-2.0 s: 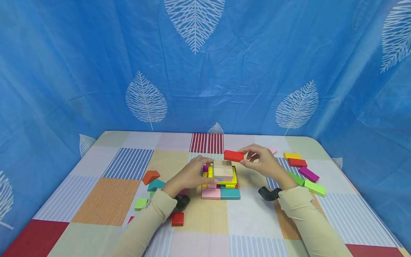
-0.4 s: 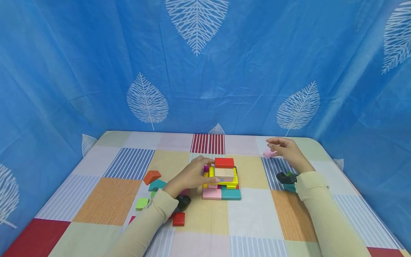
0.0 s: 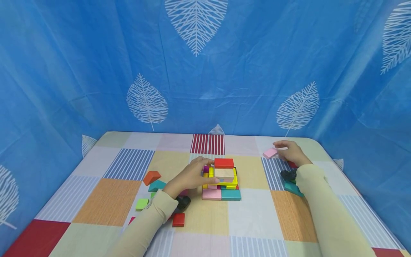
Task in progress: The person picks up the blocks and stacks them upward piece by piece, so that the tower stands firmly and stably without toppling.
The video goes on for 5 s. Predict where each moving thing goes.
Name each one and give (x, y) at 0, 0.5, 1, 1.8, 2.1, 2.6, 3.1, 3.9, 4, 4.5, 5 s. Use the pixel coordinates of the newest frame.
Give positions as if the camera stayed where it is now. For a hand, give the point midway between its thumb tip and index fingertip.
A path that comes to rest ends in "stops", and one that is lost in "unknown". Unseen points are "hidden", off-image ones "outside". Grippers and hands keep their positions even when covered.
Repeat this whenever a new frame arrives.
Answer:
light pink rectangular block: (270, 153) (268, 154) (259, 154) (235, 166) (228, 171) (226, 172) stops
teal rectangular block: (293, 188) (293, 188) (293, 188) (293, 188) (293, 188) (293, 188) (293, 188) (293, 188) (293, 188) (295, 189) (282, 179)
right hand: (278, 149) (274, 156) (265, 156) (243, 167) (237, 172) (235, 170) (234, 168) (284, 176) (292, 181) (302, 194) (288, 184)

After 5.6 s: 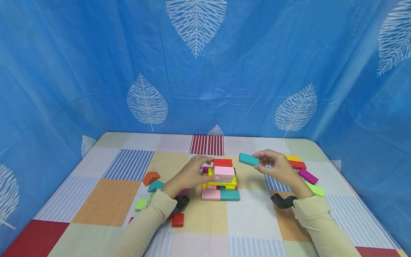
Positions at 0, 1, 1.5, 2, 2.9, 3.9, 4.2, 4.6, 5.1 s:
teal rectangular block: (249, 160) (223, 160) stops
green rectangular block: (293, 179) (293, 179) (293, 179) (293, 179) (290, 179) (244, 167) (234, 168) (227, 168) (225, 168)
right hand: (256, 163) (230, 161) (251, 162) (292, 168) (296, 182) (252, 168) (242, 169) (236, 166) (236, 165)

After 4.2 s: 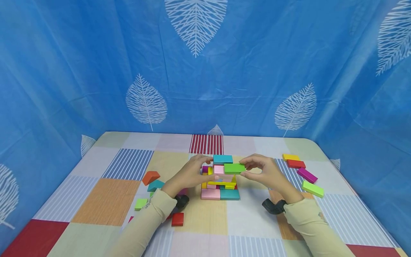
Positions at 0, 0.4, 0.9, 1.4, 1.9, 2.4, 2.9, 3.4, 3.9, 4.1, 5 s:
green rectangular block: (234, 168) (227, 168) stops
lime rectangular block: (313, 188) (313, 188) (313, 188) (313, 188) (313, 188) (313, 188) (313, 188) (313, 188) (308, 183) (292, 171) (233, 154)
right hand: (243, 169) (236, 166) (236, 165) (234, 167) (233, 167) (234, 167) (275, 167) (322, 183) (316, 186) (300, 175) (240, 156)

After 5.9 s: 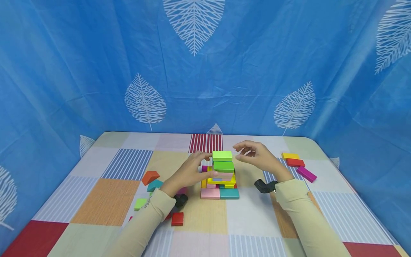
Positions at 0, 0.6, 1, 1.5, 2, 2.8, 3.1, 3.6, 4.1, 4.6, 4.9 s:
magenta rectangular block: (306, 174) (306, 174) (306, 174) (307, 174) (297, 167) (251, 163) (240, 165) (227, 167) (225, 165) (223, 162) (223, 161)
right hand: (237, 154) (290, 156) (316, 165) (315, 177) (303, 171) (259, 166) (247, 167) (237, 166) (235, 164) (234, 160) (234, 159)

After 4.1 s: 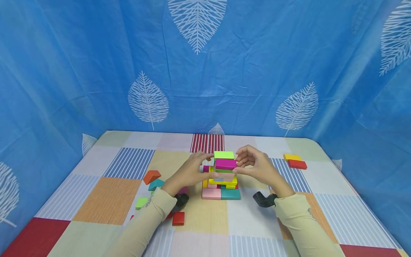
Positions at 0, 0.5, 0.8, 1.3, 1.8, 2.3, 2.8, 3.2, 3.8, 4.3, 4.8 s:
small pink square block: (184, 190) (184, 190) (184, 190) (184, 190) (184, 190) (184, 190) (182, 189) (184, 182) (211, 147) (218, 150) (218, 149)
left hand: (217, 166) (217, 160) (217, 159) (217, 160) (217, 161) (199, 166) (183, 192) (186, 185) (213, 149) (220, 151) (212, 149)

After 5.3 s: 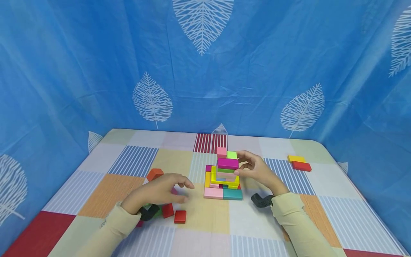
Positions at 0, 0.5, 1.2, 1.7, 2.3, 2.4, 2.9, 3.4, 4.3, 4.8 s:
small red square block: (180, 216) (181, 216) (194, 184) (222, 149) (234, 151) stops
left hand: (191, 196) (179, 221) (194, 187) (222, 151) (235, 153) (234, 154) (228, 152) (225, 153) (178, 187) (170, 196)
right hand: (234, 163) (235, 164) (234, 163) (234, 163) (235, 164) (235, 164) (235, 162) (237, 154) (234, 161) (234, 161)

